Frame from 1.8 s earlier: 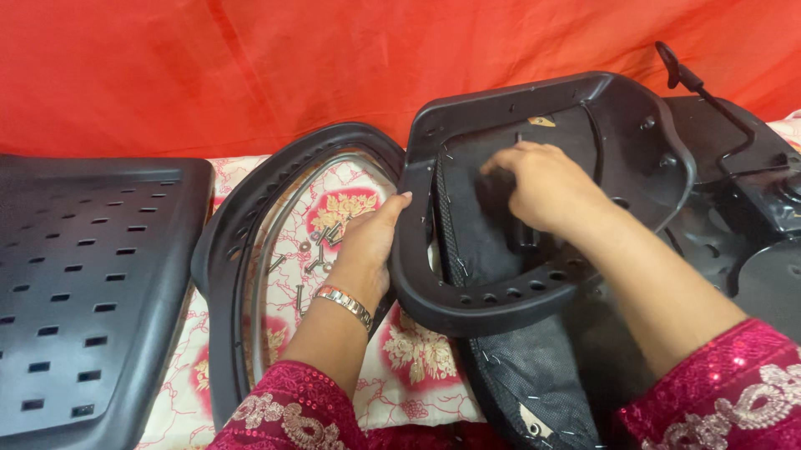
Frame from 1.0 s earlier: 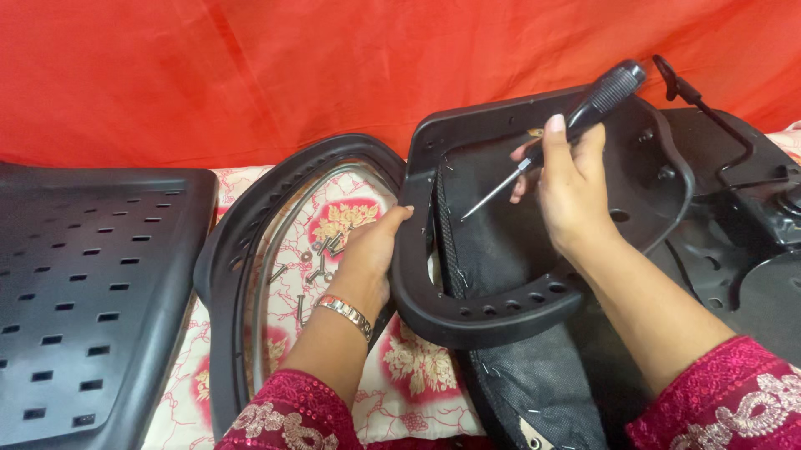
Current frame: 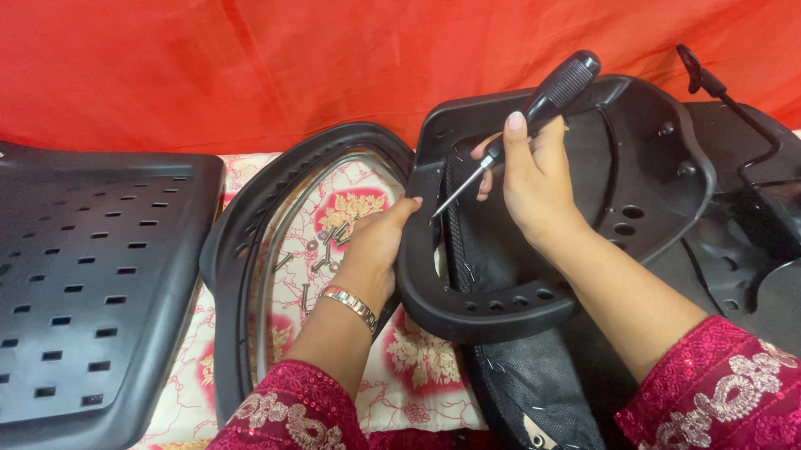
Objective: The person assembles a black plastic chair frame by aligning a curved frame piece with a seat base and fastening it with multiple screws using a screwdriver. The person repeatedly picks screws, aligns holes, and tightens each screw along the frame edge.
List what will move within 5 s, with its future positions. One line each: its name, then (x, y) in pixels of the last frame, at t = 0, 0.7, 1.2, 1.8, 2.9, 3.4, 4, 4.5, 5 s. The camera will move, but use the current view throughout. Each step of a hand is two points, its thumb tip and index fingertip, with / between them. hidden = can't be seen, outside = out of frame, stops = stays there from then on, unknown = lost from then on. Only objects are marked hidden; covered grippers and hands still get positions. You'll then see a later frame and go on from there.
black-handled screwdriver: (526, 124) (513, 121) (507, 115) (471, 109) (485, 110) (485, 109) (466, 105) (494, 113) (473, 110)
right hand: (514, 113)/(516, 119) (498, 106)/(509, 121) (485, 106)/(503, 116) (440, 124)/(458, 86) (453, 138)/(477, 99) (455, 140)/(472, 99) (438, 133)/(457, 84) (456, 143)/(491, 97) (451, 140)/(470, 98)

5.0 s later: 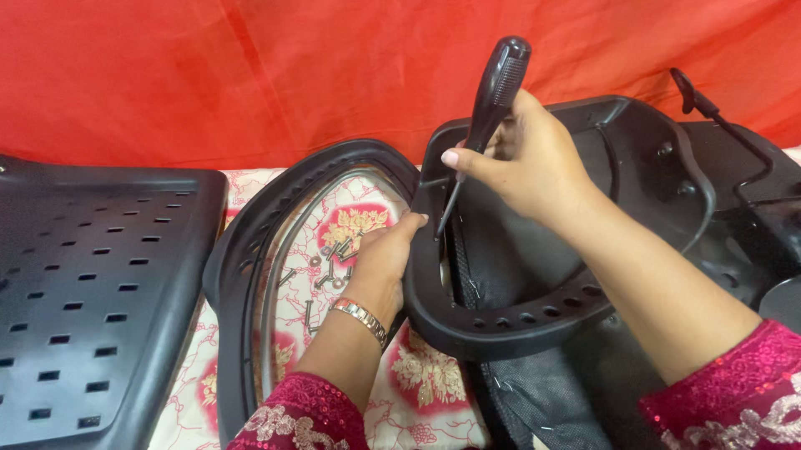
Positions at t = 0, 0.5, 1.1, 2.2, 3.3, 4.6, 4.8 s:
black-handled screwdriver: (481, 130) (475, 124) (490, 125) (491, 128) (531, 221) (550, 223) (550, 223)
small metal screw: hidden hidden hidden hidden hidden (414, 188) (466, 191)
left hand: (420, 216)/(428, 226) (422, 218)/(429, 227) (421, 217)/(428, 230) (417, 216)/(426, 227) (374, 251)/(373, 236) (418, 193)/(416, 190) (468, 203)/(463, 192)
right hand: (458, 158)/(477, 118) (450, 159)/(463, 119) (465, 165)/(475, 115) (465, 165)/(472, 128) (544, 219)/(513, 213) (497, 196)/(491, 188) (482, 196)/(470, 193)

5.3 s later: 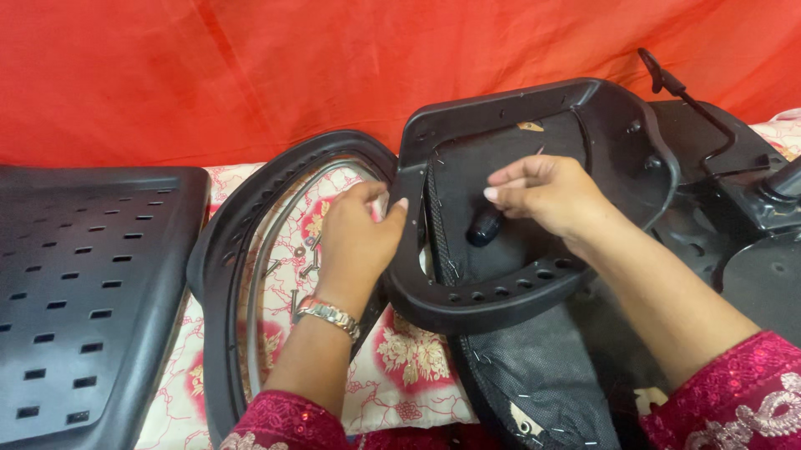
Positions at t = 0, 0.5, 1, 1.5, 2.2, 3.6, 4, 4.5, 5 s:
black plastic chair armrest frame: (528, 205) (536, 202) (548, 177) (542, 168) stops
small metal screw: (488, 186) (500, 218) (484, 179) (403, 180) (402, 198) hidden hidden hidden hidden
left hand: (407, 202)/(384, 187) (405, 210)/(412, 220) (394, 181)/(402, 180) (382, 179)/(394, 183) (377, 178)/(396, 182) stops
right hand: (493, 196)/(492, 187) (504, 227)/(506, 219) (492, 183)/(493, 168) (411, 183)/(412, 173) (408, 193)/(418, 183) (401, 196)/(414, 176) stops

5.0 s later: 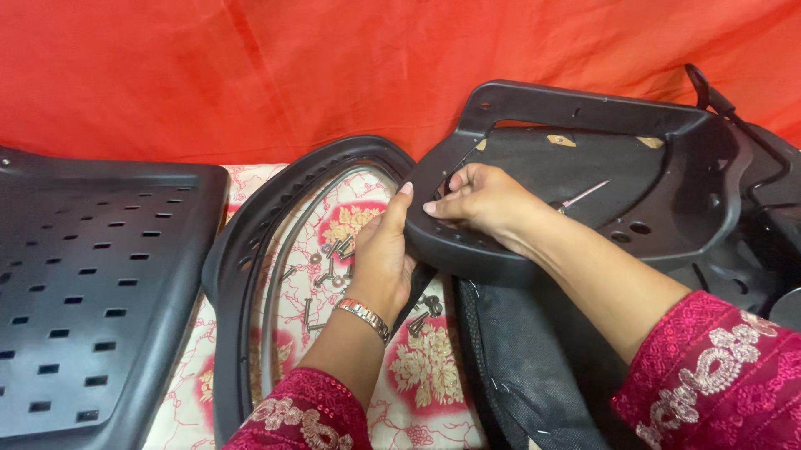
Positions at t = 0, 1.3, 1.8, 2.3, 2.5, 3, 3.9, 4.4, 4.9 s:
black-handled screwdriver: (557, 209) (538, 225) (549, 115) (548, 149) (544, 147) (539, 145) (526, 127) (523, 123) (520, 118)
right hand: (431, 205)/(446, 188) (545, 241)/(521, 219) (535, 103)/(556, 95) (564, 121)/(565, 129) (555, 121)/(560, 132) (543, 122)/(559, 130) (502, 129)/(522, 110) (503, 131)/(510, 110) (496, 124)/(492, 111)

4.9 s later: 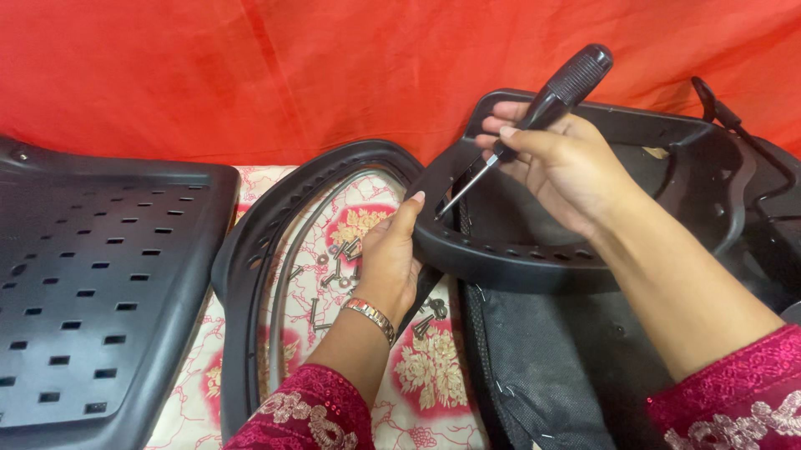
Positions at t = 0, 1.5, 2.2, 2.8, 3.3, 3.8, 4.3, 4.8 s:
black-handled screwdriver: (531, 121) (515, 114) (523, 117) (532, 110) (533, 113) (529, 103) (525, 91) (525, 102)
right hand: (505, 128)/(501, 115) (482, 132)/(499, 115) (505, 132)/(509, 114) (495, 146)/(510, 115) (492, 140)/(508, 113) (495, 137)/(506, 102) (489, 139)/(508, 99) (483, 142)/(497, 108)

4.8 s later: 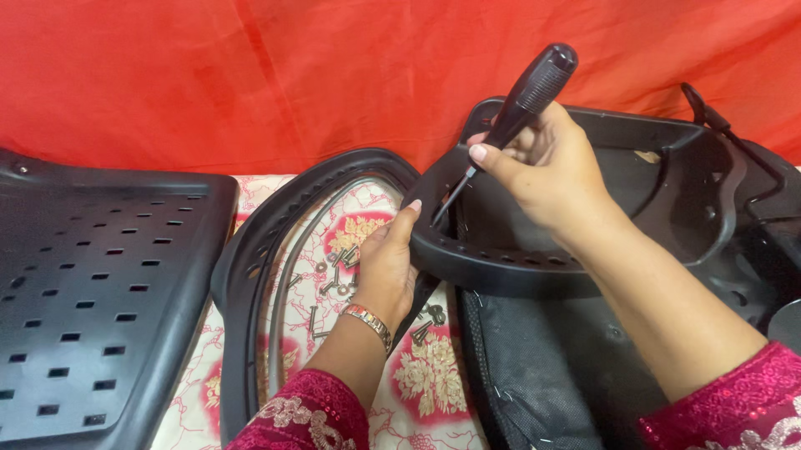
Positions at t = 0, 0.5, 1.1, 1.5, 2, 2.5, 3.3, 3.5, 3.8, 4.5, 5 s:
black-handled screwdriver: (507, 125) (561, 156) (556, 205) (561, 204) (574, 199) stops
black plastic chair armrest frame: (577, 199) (567, 196) (578, 198) (578, 198) (578, 198) (578, 198) (578, 198) (578, 198) (575, 201) (526, 205) (529, 205)
small metal screw: hidden hidden hidden hidden (369, 209) (504, 201) (501, 213) (505, 204) (553, 210) (494, 217) (501, 209)
left hand: (414, 206)/(425, 208) (396, 195)/(409, 222) (373, 262)/(377, 256) (371, 263)/(379, 261) (377, 208)/(373, 205) (498, 213)/(498, 202) (492, 224)/(471, 184) (474, 233)/(402, 196) (464, 238)/(427, 201) (376, 190)/(361, 186) (405, 212)/(396, 210)
right hand: (478, 150)/(491, 117) (536, 163)/(542, 143) (555, 214)/(536, 201) (554, 215)/(537, 201) (563, 200)/(544, 180) (519, 197)/(502, 194) (517, 207)/(510, 199) (520, 202)/(513, 197) (557, 218)/(558, 211) (498, 225)/(504, 219) (502, 217)/(509, 205)

